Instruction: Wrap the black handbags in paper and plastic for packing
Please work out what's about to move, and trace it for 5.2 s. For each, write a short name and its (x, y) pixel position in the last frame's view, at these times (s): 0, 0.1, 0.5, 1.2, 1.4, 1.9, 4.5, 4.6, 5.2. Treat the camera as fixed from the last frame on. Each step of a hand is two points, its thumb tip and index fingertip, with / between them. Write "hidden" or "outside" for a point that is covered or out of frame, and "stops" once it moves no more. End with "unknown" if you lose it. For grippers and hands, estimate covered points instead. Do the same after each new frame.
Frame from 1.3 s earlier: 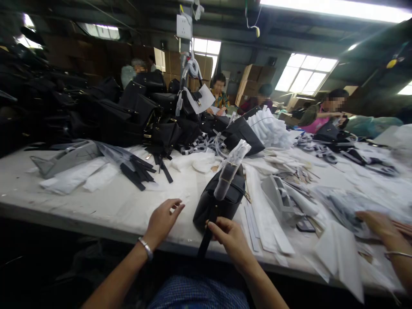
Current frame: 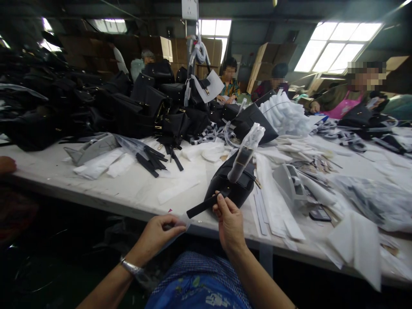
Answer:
clear plastic strap sleeve: (178, 225) (178, 225) (178, 226) (212, 210) (210, 214) (210, 212) (217, 205) (215, 206) (211, 212)
left hand: (186, 227)/(184, 229) (186, 227)/(184, 229) (189, 223)/(188, 226) (220, 195)/(221, 197) (216, 195)/(216, 195) (211, 205)/(213, 202) (217, 213)/(213, 210) stops
right hand: (218, 196)/(216, 192) (217, 196)/(215, 193) (217, 197)/(212, 197) (224, 200)/(218, 203) (220, 195)/(216, 203) (219, 190)/(219, 207) (307, 206)/(308, 215) (298, 210)/(295, 218) (215, 199)/(217, 215)

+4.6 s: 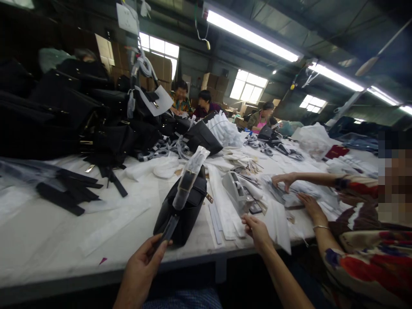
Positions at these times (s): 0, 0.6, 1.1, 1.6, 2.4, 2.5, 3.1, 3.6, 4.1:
black handbag with plastic-wrapped handle: (183, 206) (179, 202) (181, 203) (180, 199) (178, 199) (180, 199) (180, 206) (184, 204) (172, 199)
clear plastic strap sleeve: (168, 232) (163, 241) (165, 239) (163, 237) (165, 240) (163, 245) (164, 234) (165, 235) (146, 209)
left hand: (169, 241)/(166, 235) (165, 242)/(168, 233) (162, 238)/(167, 251) (163, 236)/(164, 254) (160, 242)/(164, 258) (160, 242)/(163, 258) (159, 241)/(163, 260) (172, 234)/(149, 214) (163, 206)/(154, 213)
right hand: (240, 211)/(240, 217) (165, 225)/(169, 243) (172, 234)/(168, 243) (165, 228)/(160, 240) (175, 221)/(160, 231) (168, 220)/(161, 232) (207, 187)/(202, 193) (203, 164)/(202, 145) (210, 169)/(208, 163)

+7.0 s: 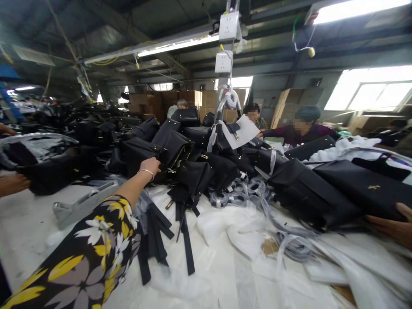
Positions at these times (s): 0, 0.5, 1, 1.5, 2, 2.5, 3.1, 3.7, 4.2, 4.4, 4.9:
black handbag with open flap: (140, 160) (124, 178) hidden hidden outside outside outside outside outside outside outside
black strap in plastic sleeve: hidden hidden hidden hidden (141, 222) (146, 210) outside outside outside outside outside
left hand: (162, 161)/(160, 158) (128, 126)/(123, 129) unknown
right hand: (332, 261)/(317, 230) outside unknown

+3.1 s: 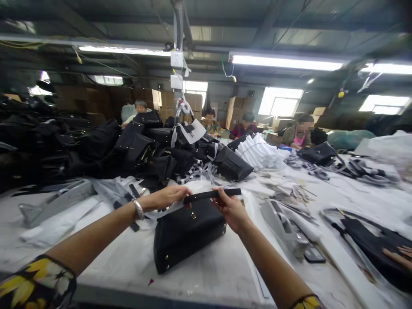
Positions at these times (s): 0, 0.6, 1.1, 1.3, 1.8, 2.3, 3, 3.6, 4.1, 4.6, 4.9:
black handbag with open flap: (190, 230) (190, 230) (190, 230) (190, 230) (187, 233) (193, 269) (206, 272) (203, 280) (205, 271) (202, 274) (210, 269)
black strap in plastic sleeve: (188, 199) (190, 215) (183, 200) (184, 204) (186, 200) (199, 230) (209, 260) (194, 257) (189, 257) (183, 277) (194, 272)
left hand: (191, 193)/(192, 203) (189, 213)/(192, 214) (178, 199)/(184, 198) (184, 208)/(180, 216) (200, 194)/(199, 197) (222, 237)/(217, 234) (231, 267)/(219, 273) (219, 257)/(206, 261) (200, 273)/(207, 275) (186, 294)/(191, 299) (196, 290)/(202, 294)
right hand: (220, 189)/(215, 190) (231, 200)/(227, 201) (231, 183)/(229, 185) (233, 183)/(230, 184) (211, 224)/(212, 203) (240, 299)/(242, 265) (235, 279)/(231, 252) (232, 266)/(232, 252) (230, 265)/(230, 252) (229, 269)/(228, 254) (233, 271)/(228, 245)

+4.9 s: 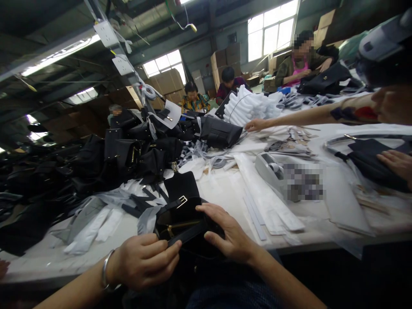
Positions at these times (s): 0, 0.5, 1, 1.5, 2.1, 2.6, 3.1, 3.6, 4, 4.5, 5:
black handbag with open flap: (189, 236) (187, 242) (191, 243) (189, 241) (185, 248) (185, 250) (184, 241) (178, 244) (183, 251) (186, 244) (186, 241)
black strap in plastic sleeve: (164, 245) (161, 234) (166, 233) (169, 228) (163, 235) (163, 237) (145, 234) (125, 254) (132, 243) (142, 237) (148, 233)
left hand: (169, 257)/(177, 258) (181, 229)/(186, 230) (197, 222)/(194, 226) (201, 217)/(194, 222) (198, 223)/(191, 229) (202, 225)/(192, 232) (202, 228)/(197, 218) (202, 237)/(204, 218) (205, 236)/(204, 227) (211, 234)/(209, 227) (203, 235)/(202, 225)
right hand: (205, 232)/(198, 213) (201, 223)/(197, 222) (212, 222)/(205, 205) (209, 237)/(202, 220) (205, 237)/(202, 226) (204, 236)/(203, 227) (202, 230)/(200, 220) (204, 227)/(209, 225) (203, 227)/(208, 230) (211, 227)/(214, 231) (243, 229)/(243, 232)

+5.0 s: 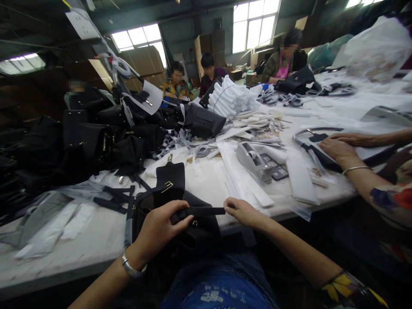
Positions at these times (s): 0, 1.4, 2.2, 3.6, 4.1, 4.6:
black handbag with open flap: (173, 225) (182, 225) (182, 228) (159, 239) (128, 255) (136, 250)
black strap in plastic sleeve: (131, 221) (153, 246) (155, 254) (156, 226) (128, 201) (123, 117)
left hand: (190, 218)/(189, 208) (198, 220)/(191, 222) (200, 224)/(201, 211) (153, 236)/(163, 211) (87, 211)/(114, 198) (166, 190)/(162, 168)
right hand: (227, 209)/(227, 212) (198, 217)/(198, 217) (199, 224)/(200, 219) (163, 231)/(161, 220) (146, 179)/(146, 192) (117, 71)/(150, 118)

